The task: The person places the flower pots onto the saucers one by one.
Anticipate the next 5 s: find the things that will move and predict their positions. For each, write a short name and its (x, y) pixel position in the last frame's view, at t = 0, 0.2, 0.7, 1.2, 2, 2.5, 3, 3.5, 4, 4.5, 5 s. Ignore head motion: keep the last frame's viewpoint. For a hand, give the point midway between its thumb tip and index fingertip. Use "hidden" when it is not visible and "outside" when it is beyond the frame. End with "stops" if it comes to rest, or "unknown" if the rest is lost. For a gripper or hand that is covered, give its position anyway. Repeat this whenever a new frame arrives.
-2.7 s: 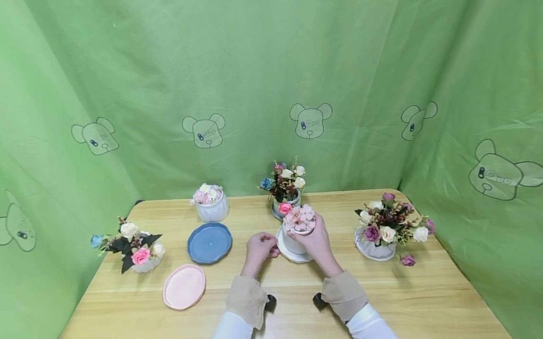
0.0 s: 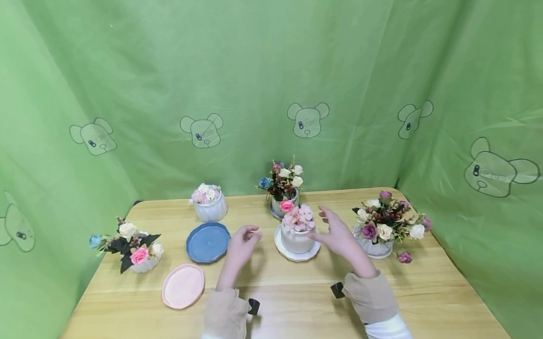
blue saucer: (208, 243) (208, 243) (208, 243) (208, 243) (208, 243) (212, 243) (219, 242) (227, 240) stops
left hand: (273, 229) (265, 227) (239, 225) (222, 226) (214, 227) (213, 228) (212, 229) (211, 230) (215, 227) (219, 211) (221, 204)
right hand: (327, 217) (327, 211) (297, 214) (261, 229) (242, 245) (247, 244) (256, 240) (263, 238) stops

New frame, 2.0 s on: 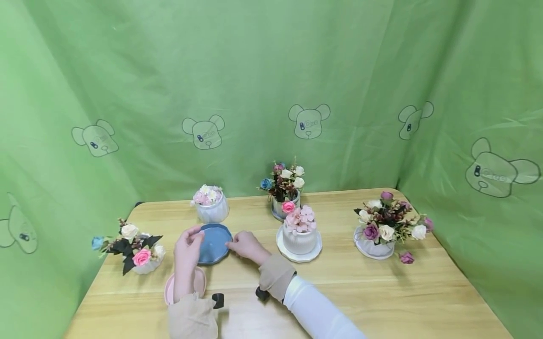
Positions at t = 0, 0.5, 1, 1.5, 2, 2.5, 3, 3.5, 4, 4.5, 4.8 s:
blue saucer: (213, 244) (215, 243) (221, 243) (229, 241) stops
left hand: (216, 228) (215, 229) (214, 230) (213, 231) (217, 228) (221, 212) (223, 205) (224, 201) stops
right hand: (244, 246) (248, 245) (258, 241) (265, 239) stops

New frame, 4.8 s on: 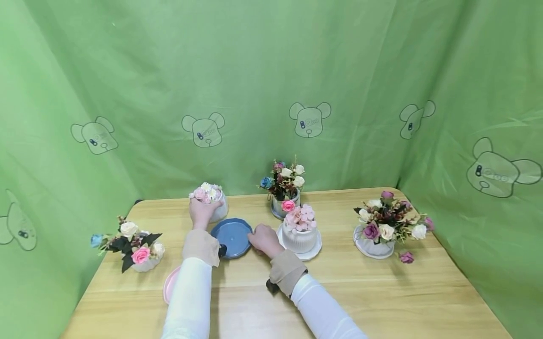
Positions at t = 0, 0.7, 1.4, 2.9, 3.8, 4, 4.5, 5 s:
blue saucer: (231, 238) (231, 238) (231, 239) (232, 242) (234, 251) stops
white pot with small pink and white flowers: (210, 201) (208, 202) (207, 199) (222, 210) (227, 224) stops
left hand: (224, 199) (223, 200) (222, 197) (237, 208) (242, 220) (242, 221) stops

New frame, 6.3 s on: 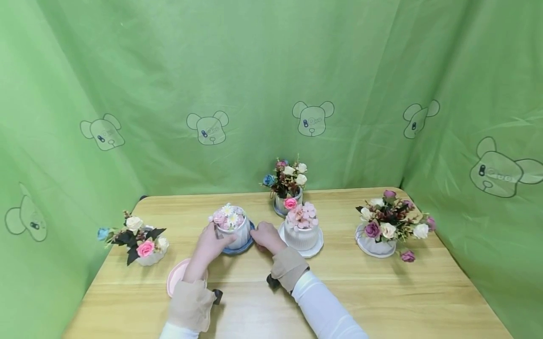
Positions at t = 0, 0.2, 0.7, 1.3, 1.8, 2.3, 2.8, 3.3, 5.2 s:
left hand: (239, 227) (237, 228) (230, 231) (204, 221) (166, 223) (114, 238) (123, 252) (144, 253) (157, 245)
right hand: (268, 235) (268, 236) (269, 237) (263, 245) (241, 260) (226, 273) stops

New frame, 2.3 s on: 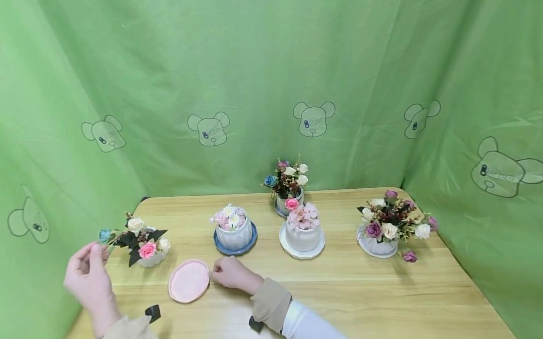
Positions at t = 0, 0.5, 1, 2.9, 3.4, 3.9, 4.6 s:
left hand: (115, 240) (124, 254) (146, 254) (159, 246) (156, 248) stops

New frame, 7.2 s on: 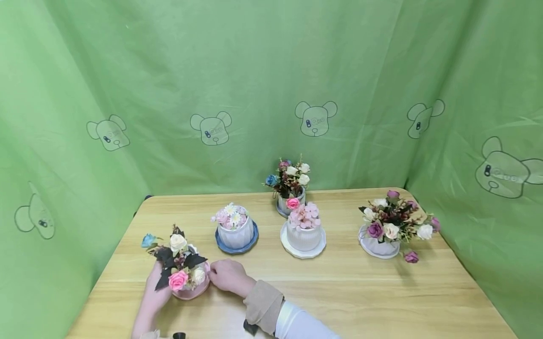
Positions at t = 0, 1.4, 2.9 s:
left hand: (187, 258) (189, 262) (179, 276)

